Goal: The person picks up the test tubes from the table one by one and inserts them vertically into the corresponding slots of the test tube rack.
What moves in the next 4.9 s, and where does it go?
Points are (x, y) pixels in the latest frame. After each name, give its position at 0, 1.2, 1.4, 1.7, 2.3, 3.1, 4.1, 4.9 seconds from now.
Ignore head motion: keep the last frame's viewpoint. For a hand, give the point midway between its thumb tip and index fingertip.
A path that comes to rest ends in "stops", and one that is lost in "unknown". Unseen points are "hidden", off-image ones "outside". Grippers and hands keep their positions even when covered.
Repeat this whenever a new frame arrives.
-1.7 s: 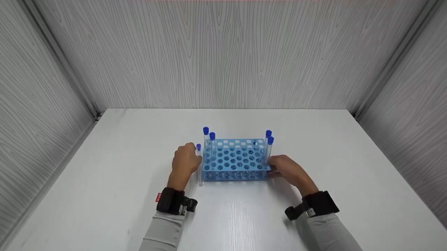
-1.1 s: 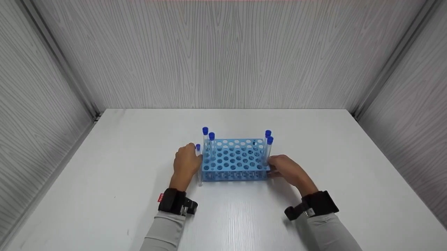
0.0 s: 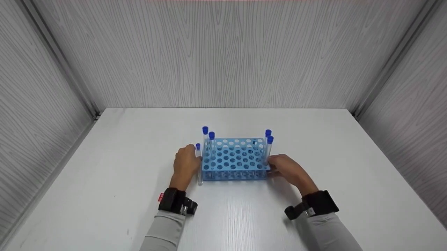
clear test tube with blue cap: (199, 165) (193, 168) (193, 168) (192, 170) (192, 171) (192, 171) (189, 166) (192, 157)

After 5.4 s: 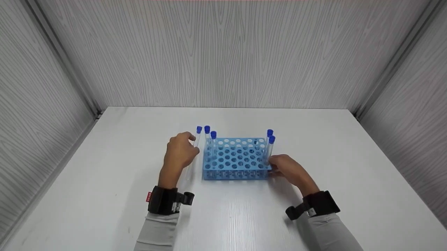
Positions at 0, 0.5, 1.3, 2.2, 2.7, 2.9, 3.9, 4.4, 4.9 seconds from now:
clear test tube with blue cap: (194, 152) (196, 149) (197, 146) (201, 144) (204, 142) (205, 142) (206, 147) (207, 150) (208, 151)
left hand: (193, 140) (195, 136) (197, 134) (200, 131) (201, 131) (201, 131) (202, 136) (203, 140) (203, 142)

